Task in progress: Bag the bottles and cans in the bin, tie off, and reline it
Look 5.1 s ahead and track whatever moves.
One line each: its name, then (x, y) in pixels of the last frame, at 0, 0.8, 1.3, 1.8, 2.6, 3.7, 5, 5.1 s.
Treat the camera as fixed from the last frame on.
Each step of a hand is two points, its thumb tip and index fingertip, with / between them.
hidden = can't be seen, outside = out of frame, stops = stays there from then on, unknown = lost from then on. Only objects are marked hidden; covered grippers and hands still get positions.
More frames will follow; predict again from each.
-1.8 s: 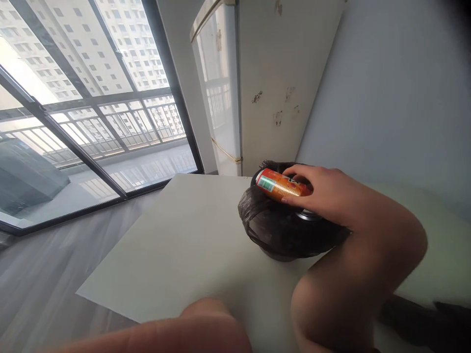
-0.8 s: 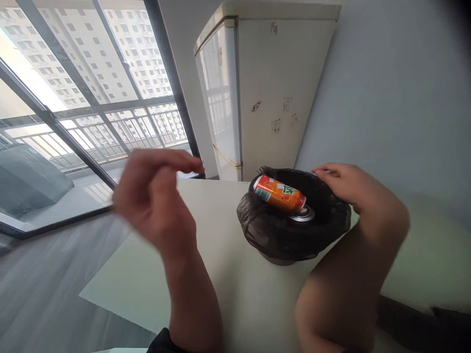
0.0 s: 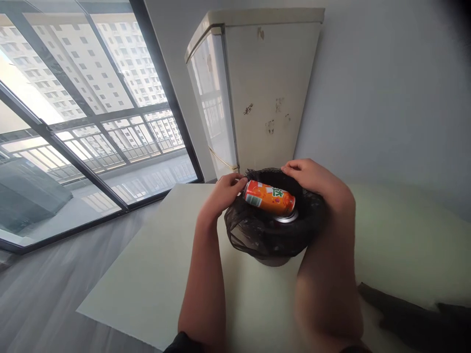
black trash bag of bottles and cans: (274, 226) (266, 223) (262, 223) (259, 207) (254, 203) (251, 212) stops
left hand: (248, 177)/(247, 189) (229, 191)/(233, 198) (236, 199)/(233, 183) (199, 157)/(200, 157) (175, 152)/(186, 158) (161, 142)/(187, 166) (200, 147)/(220, 161) (223, 151)/(237, 157)
right hand: (282, 169)/(285, 179) (280, 173)/(285, 178) (288, 163)/(290, 170) (294, 162)/(296, 165) unknown

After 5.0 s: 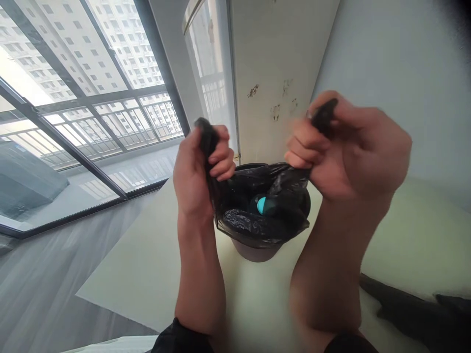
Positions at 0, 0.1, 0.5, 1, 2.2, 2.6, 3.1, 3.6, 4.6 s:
black trash bag of bottles and cans: (259, 204) (262, 204) (268, 203) (268, 208) (264, 211) (268, 209) (274, 205) (266, 208) (263, 197)
left hand: (199, 124)/(223, 140) (227, 129)/(244, 137) (272, 145)/(269, 147) (265, 150)/(270, 152) (271, 151)/(273, 158) (259, 156)/(268, 148) (262, 154)/(263, 176) (260, 146)/(253, 172) (236, 161)/(240, 157)
right hand: (330, 106)/(334, 127) (305, 130)/(314, 128) (266, 143)/(272, 134) (257, 159)/(259, 142) (253, 139)/(259, 152) (259, 148)/(262, 158) (261, 147)/(269, 138) (252, 169)/(256, 168) (280, 148)/(290, 164)

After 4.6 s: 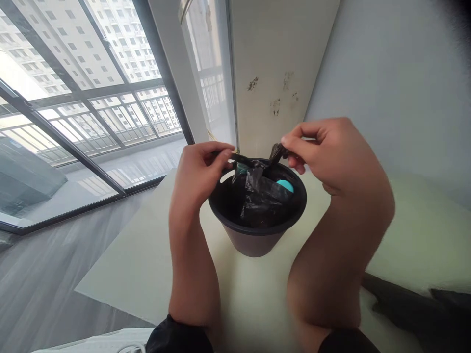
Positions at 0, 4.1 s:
black trash bag of bottles and cans: (261, 192) outside
right hand: (278, 142)/(289, 158) outside

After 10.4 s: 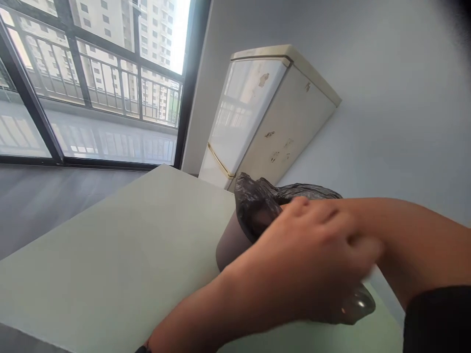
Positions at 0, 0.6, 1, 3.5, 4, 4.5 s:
small mauve plastic bin: (235, 243) (235, 243) (235, 243) (307, 216) (328, 230) (333, 237)
empty black bin liner: hidden (286, 221) (270, 226) (324, 209) (343, 226) (350, 232)
left hand: (341, 247)/(351, 253) (256, 248)/(252, 267) unknown

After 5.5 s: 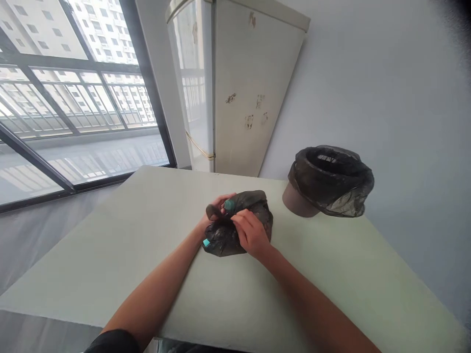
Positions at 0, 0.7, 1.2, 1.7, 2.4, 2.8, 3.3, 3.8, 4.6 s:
black trash bag of bottles and cans: (238, 222) (251, 216) (261, 216) (260, 217) (258, 206) (256, 204) (257, 203) (257, 209) (256, 209)
left hand: (234, 205)/(231, 205) (232, 214)/(233, 206) (236, 215)/(236, 212) (242, 228)/(239, 215) (223, 203)/(218, 197) (218, 199)/(219, 200) (215, 193)/(222, 200) (242, 224)/(238, 199) (238, 216)/(235, 203)
right hand: (239, 222)/(230, 221) (252, 232)/(240, 225) (250, 221)/(248, 212) (246, 224)/(243, 220) (287, 214)/(282, 211) (258, 230)/(247, 228) (264, 219)/(254, 204) (252, 219)/(252, 215) (252, 218)/(251, 210)

